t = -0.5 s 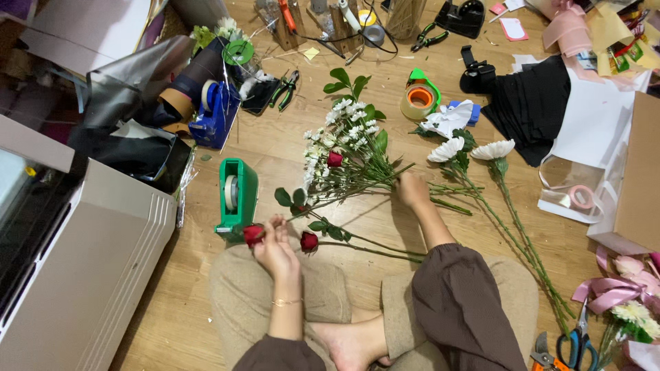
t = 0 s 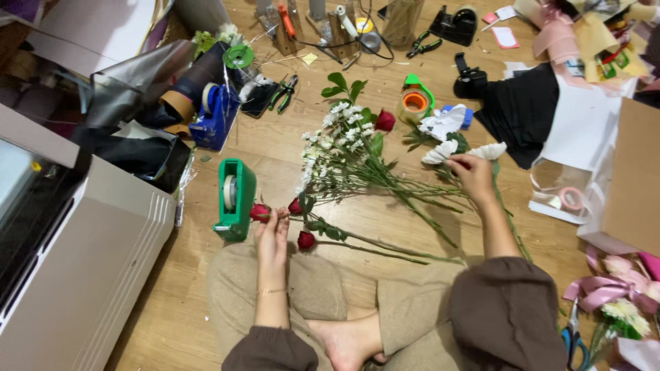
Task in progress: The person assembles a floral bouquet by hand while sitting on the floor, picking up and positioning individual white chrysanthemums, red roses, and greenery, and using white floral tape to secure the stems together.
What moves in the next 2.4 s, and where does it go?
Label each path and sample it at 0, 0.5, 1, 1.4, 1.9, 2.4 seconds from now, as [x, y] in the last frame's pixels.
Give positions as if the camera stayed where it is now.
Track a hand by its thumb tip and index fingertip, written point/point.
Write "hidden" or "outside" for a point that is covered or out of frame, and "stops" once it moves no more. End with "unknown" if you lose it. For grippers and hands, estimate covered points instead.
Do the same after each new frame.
large long-stemmed red rose: [385, 121] [366, 172] [357, 238] [392, 287] [399, 290] [412, 278]
small long-stemmed red rose: [262, 213] [293, 207] [295, 225] [301, 264] stops
left hand: [275, 211]/[276, 211] [320, 219]/[280, 212] [371, 250]/[372, 245] [370, 275]/[387, 265] [380, 275]/[392, 267] [392, 260]/[405, 266]
right hand: [447, 163]/[447, 157] [423, 212]/[421, 207] [367, 244]/[367, 244] [436, 284]/[420, 271] [427, 306]/[423, 297] [393, 278]/[409, 253]

